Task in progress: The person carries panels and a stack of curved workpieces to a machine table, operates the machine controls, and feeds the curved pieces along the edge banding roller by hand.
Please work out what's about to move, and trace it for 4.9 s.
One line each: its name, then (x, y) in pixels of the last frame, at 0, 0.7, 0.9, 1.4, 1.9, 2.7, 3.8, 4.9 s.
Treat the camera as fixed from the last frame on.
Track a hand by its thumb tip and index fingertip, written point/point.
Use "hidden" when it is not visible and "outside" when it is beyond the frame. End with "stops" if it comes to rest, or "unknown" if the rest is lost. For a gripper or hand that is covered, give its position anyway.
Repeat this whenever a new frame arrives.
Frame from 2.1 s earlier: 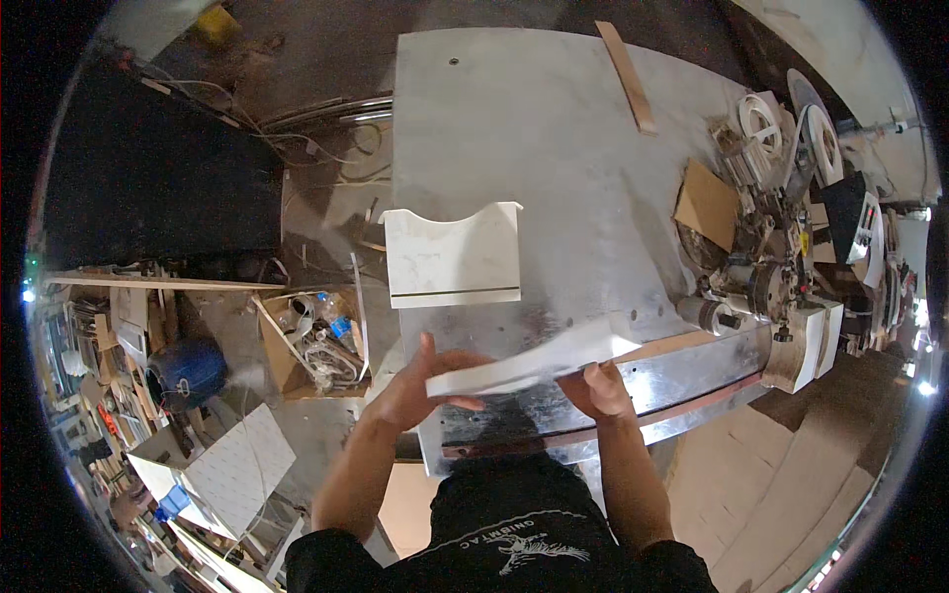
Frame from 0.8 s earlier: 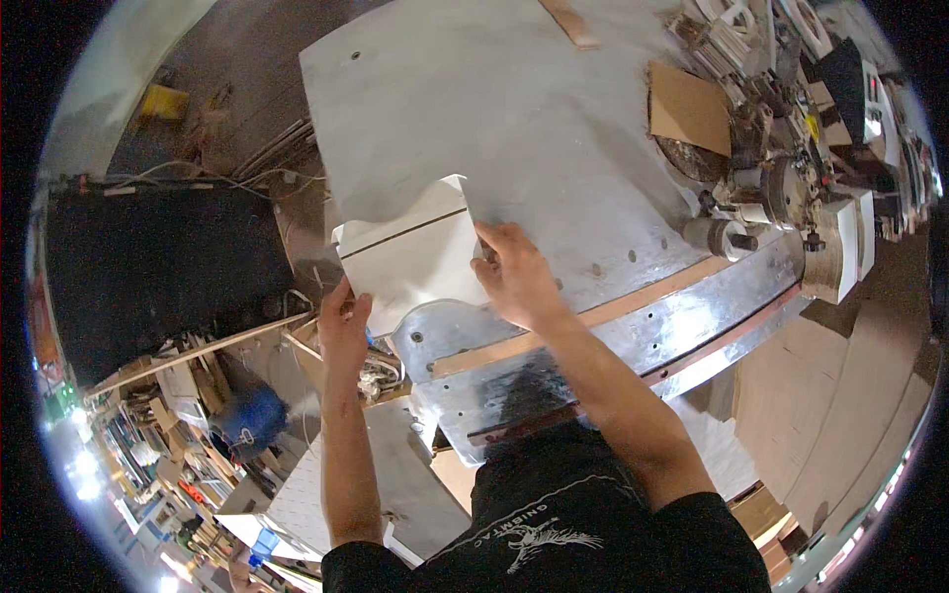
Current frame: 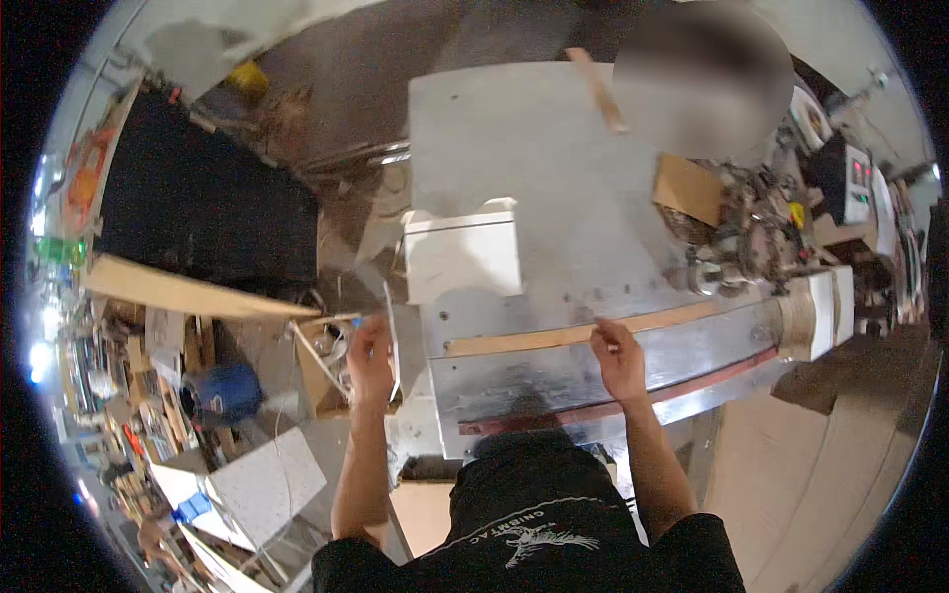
white curved panel with dark groove: (821, 311) (826, 314) (815, 304) (772, 377) (710, 341) (686, 338) (691, 337) (699, 331)
left hand: (388, 330)/(386, 318) (667, 405)/(665, 397) (713, 417)/(711, 405) (742, 391)/(740, 372) (679, 335)/(671, 303) (655, 375)/(653, 314) (667, 375)/(654, 310) (670, 367)/(666, 304)
right hand: (596, 336)/(602, 318) (795, 336)/(817, 316) (800, 313)/(827, 286) (776, 373)/(759, 350) (693, 377)/(723, 327) (842, 187)/(857, 182) (835, 191)/(849, 177) (866, 204)/(876, 196)

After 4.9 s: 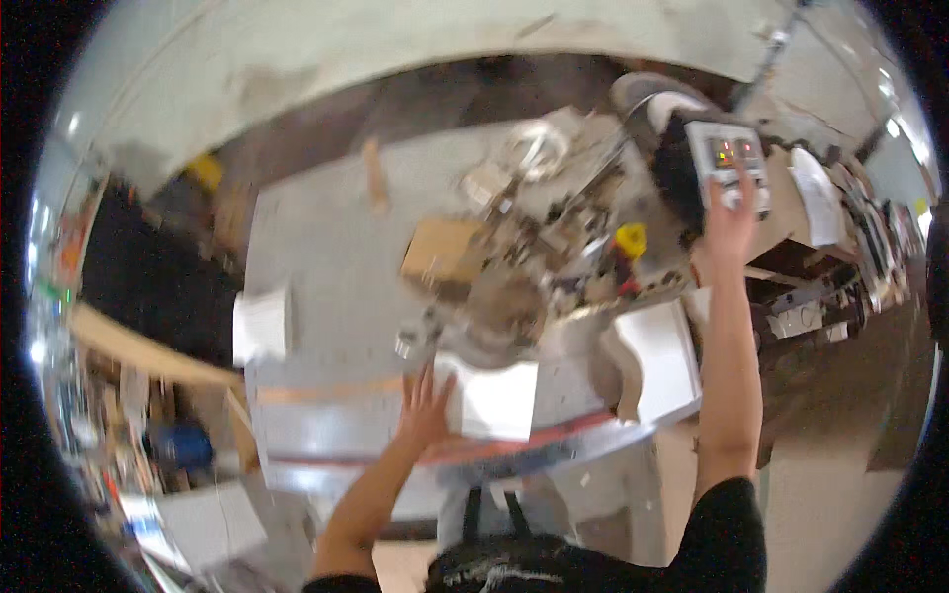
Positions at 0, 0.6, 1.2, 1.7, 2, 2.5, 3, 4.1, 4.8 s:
white curved panel with dark groove: (488, 399) (494, 402) (497, 404) (488, 399) (487, 398) (494, 395) (473, 396) (379, 382) (347, 480)
left hand: (471, 436)/(455, 372) (480, 439)/(463, 374) (478, 440)/(462, 377) (468, 434)/(452, 373) (469, 435)/(451, 372) (478, 431)/(461, 370) (463, 436)/(437, 374) (373, 418)/(351, 362) (291, 474)/(303, 420)
right hand: (713, 191)/(734, 173) (496, 441)/(528, 391) (494, 441)/(528, 389) (488, 437)/(515, 387) (487, 437)/(514, 387) (491, 435)/(525, 386) (475, 436)/(502, 385) (382, 418)/(405, 377) (373, 524)/(378, 506)

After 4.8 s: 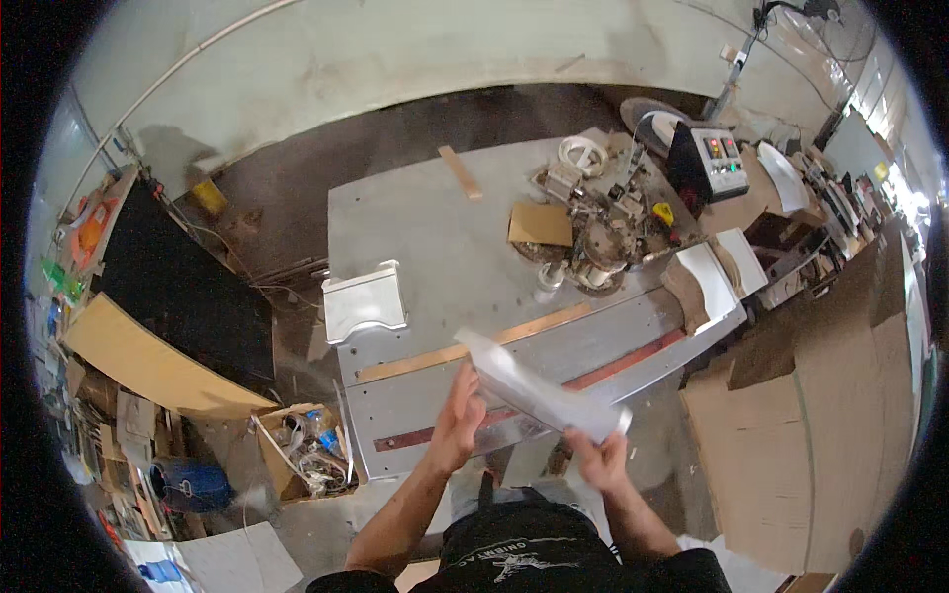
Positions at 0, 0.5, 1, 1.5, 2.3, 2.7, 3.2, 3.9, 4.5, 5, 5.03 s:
white curved panel with dark groove: (540, 391) (577, 422) (605, 407) (641, 378) (656, 415) (667, 400) (650, 433) (670, 408) (649, 424) (655, 456) (655, 456)
left hand: (485, 402)/(468, 357) (503, 364)/(555, 336) (503, 318)/(561, 329) (537, 328)/(569, 307) (602, 405)/(586, 356) (594, 436)/(594, 402) (606, 462)/(604, 455) (586, 455)/(616, 450) (620, 406)/(610, 396) (604, 375)/(659, 396) (603, 370)/(657, 396)
right hand: (569, 431)/(568, 411) (596, 455)/(594, 452) (623, 445)/(610, 445) (659, 411)/(661, 388) (716, 383)/(698, 364) (695, 376)/(683, 359) (692, 420)/(687, 385) (717, 398)/(713, 366) (684, 417)/(686, 377) (666, 443)/(669, 392) (668, 444)/(671, 391)

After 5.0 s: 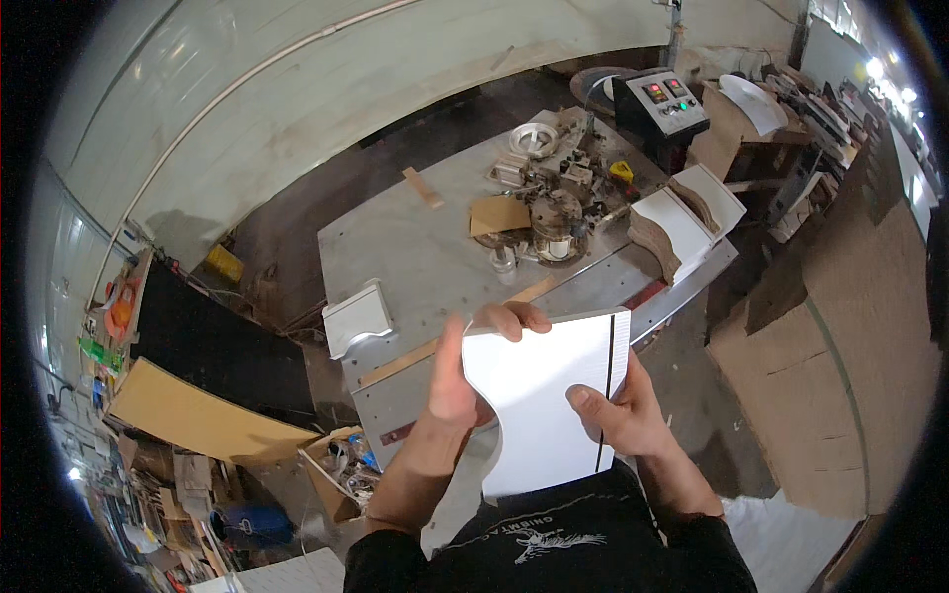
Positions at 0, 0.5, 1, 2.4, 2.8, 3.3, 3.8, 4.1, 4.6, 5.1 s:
white curved panel with dark groove: (549, 400) (560, 403) (544, 326) (412, 376) (422, 341) (416, 334) (407, 317) (421, 312) (411, 321) (373, 336)
left hand: (441, 313)/(516, 333) (501, 365)/(520, 333) (478, 364)/(488, 339) (352, 361)/(382, 350) (371, 339)/(388, 356) (375, 328)/(386, 350) (339, 363)/(389, 359) (345, 370)/(394, 364) (371, 365)/(395, 358) (345, 352)/(338, 343)
right hand: (577, 389)/(580, 335) (569, 355)/(530, 366) (580, 311)/(578, 297) (415, 362)/(422, 329) (433, 341)/(440, 308) (420, 328)/(430, 293) (425, 290)/(430, 272) (440, 282)/(448, 269) (442, 311)/(453, 298) (405, 334)/(409, 318)

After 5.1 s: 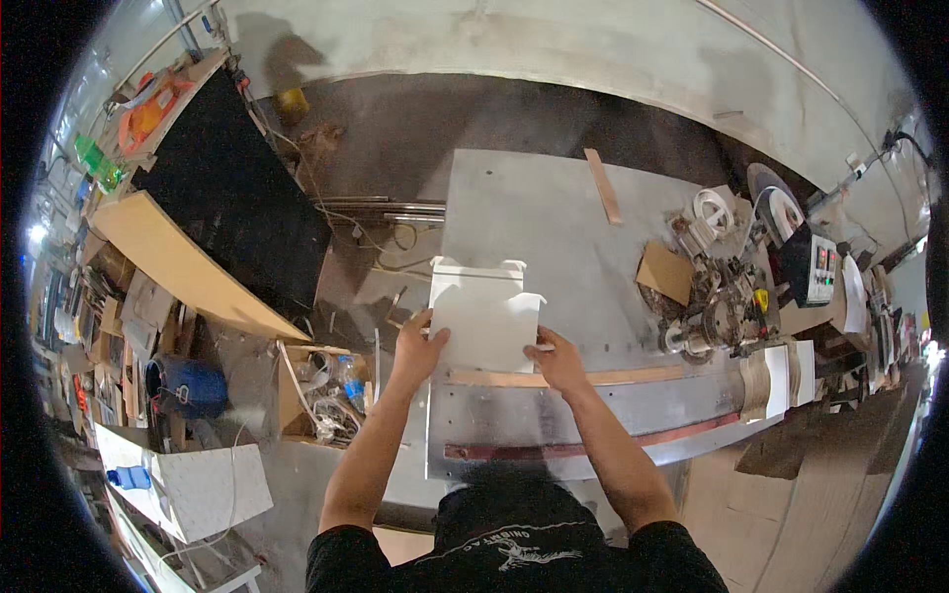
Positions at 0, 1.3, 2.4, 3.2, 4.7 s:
white curved panel with dark groove: (485, 329) (473, 297) (482, 296) (543, 445) (569, 441)
left hand: (442, 332)/(432, 312) (395, 348)/(390, 336) (447, 324)/(421, 295) (492, 414)/(494, 430) (534, 421)/(538, 422)
right hand: (526, 349)/(532, 328) (547, 371)/(553, 361) (528, 327)/(535, 312) (584, 419)/(594, 396) (617, 418)/(622, 405)

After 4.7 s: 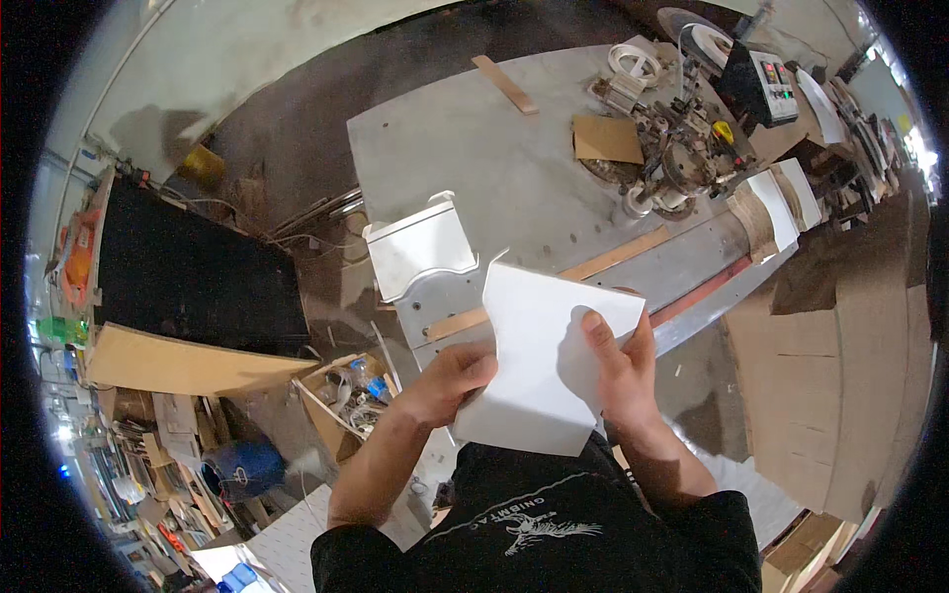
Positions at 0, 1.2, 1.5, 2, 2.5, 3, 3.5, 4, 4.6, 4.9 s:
white curved panel with dark groove: (546, 357) (506, 274) (428, 253) (417, 244) stops
left hand: (501, 348)/(519, 347) (462, 314)/(459, 297) (393, 278)/(384, 262) (383, 266)/(375, 242) (360, 295)/(349, 283) (631, 346)/(636, 338) (730, 302)/(731, 274) (734, 304)/(730, 277) (715, 321)/(714, 291) (720, 320)/(714, 294)
right hand: (591, 311)/(596, 294) (587, 259)/(578, 246) (490, 258)/(488, 234) (466, 245)/(475, 228) (508, 262)/(512, 249) (661, 350)/(661, 343) (798, 276)/(794, 271) (833, 236)/(829, 231) (786, 98)/(786, 96) (783, 98)/(783, 94)

